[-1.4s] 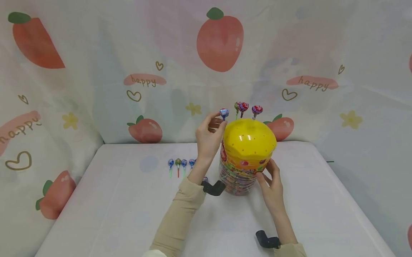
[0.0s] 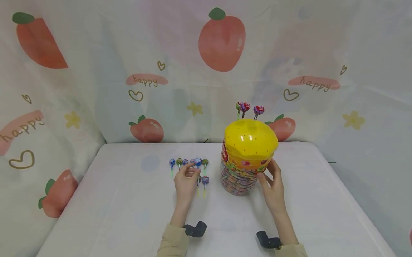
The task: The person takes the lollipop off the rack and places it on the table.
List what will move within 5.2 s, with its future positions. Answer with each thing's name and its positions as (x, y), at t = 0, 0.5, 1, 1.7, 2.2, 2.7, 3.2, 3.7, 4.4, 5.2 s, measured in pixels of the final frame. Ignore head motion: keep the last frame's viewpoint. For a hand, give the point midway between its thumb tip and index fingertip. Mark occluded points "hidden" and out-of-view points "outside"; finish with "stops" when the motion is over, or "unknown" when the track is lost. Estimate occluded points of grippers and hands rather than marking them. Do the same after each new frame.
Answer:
blue lollipop: (198, 164) (192, 176) (191, 179) stops
left hand: (205, 167) (199, 177) (198, 181) (198, 182) (198, 180) (204, 168) (216, 152) (228, 133) (245, 116) (250, 112)

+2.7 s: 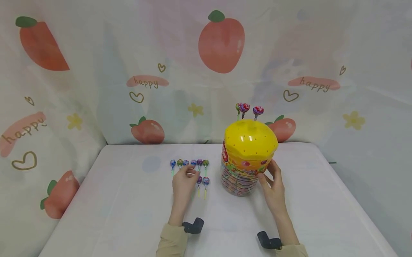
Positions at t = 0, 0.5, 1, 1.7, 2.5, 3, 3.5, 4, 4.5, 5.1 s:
purple and red lollipop: (245, 109) (245, 109) (245, 109) (245, 109) (245, 109) (244, 107) (229, 115) (210, 139) (194, 156) (185, 165)
left hand: (205, 169) (216, 152) (228, 133) (244, 116) (250, 112) (250, 110) (237, 119) (218, 141) (203, 158) (192, 169)

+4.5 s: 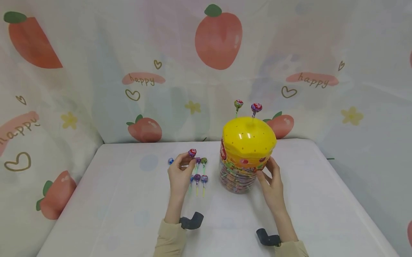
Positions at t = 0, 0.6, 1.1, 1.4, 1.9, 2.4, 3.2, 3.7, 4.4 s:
purple and red lollipop: (192, 154) (183, 164) (181, 175) (182, 178) stops
left hand: (201, 156) (190, 167) (188, 178) (189, 181) (189, 182) (188, 179) (197, 162) (210, 146) (238, 123)

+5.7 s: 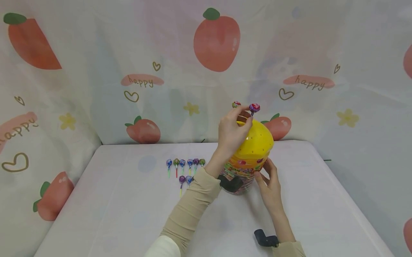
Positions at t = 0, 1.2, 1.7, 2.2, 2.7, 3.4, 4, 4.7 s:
purple and red lollipop: (254, 109) (231, 125) (218, 140) (205, 154) (190, 162) (173, 172) (175, 178) (174, 180)
left hand: (259, 113) (238, 130) (226, 144) (214, 158) (198, 167) (180, 176) (181, 182) (180, 182)

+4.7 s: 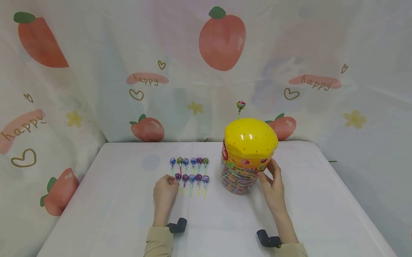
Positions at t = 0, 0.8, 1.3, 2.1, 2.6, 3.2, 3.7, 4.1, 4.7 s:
green lollipop: (241, 106) (241, 106) (241, 106) (241, 106) (241, 106) (240, 106) (240, 106) (240, 102) (227, 111)
left hand: (183, 181) (194, 164) (205, 147) (228, 120) (239, 112) (245, 110) (246, 110) (246, 107) (234, 117)

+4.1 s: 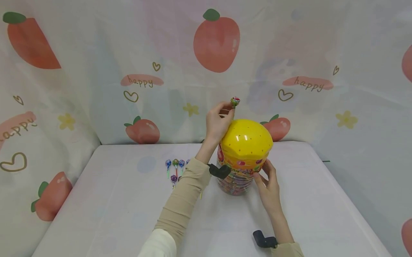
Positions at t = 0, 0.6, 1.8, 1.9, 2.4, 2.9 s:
green lollipop: (235, 103) (222, 112) (193, 160) (189, 162) (171, 169) (167, 180)
left hand: (241, 108) (229, 118) (200, 164) (197, 166) (178, 173) (172, 184)

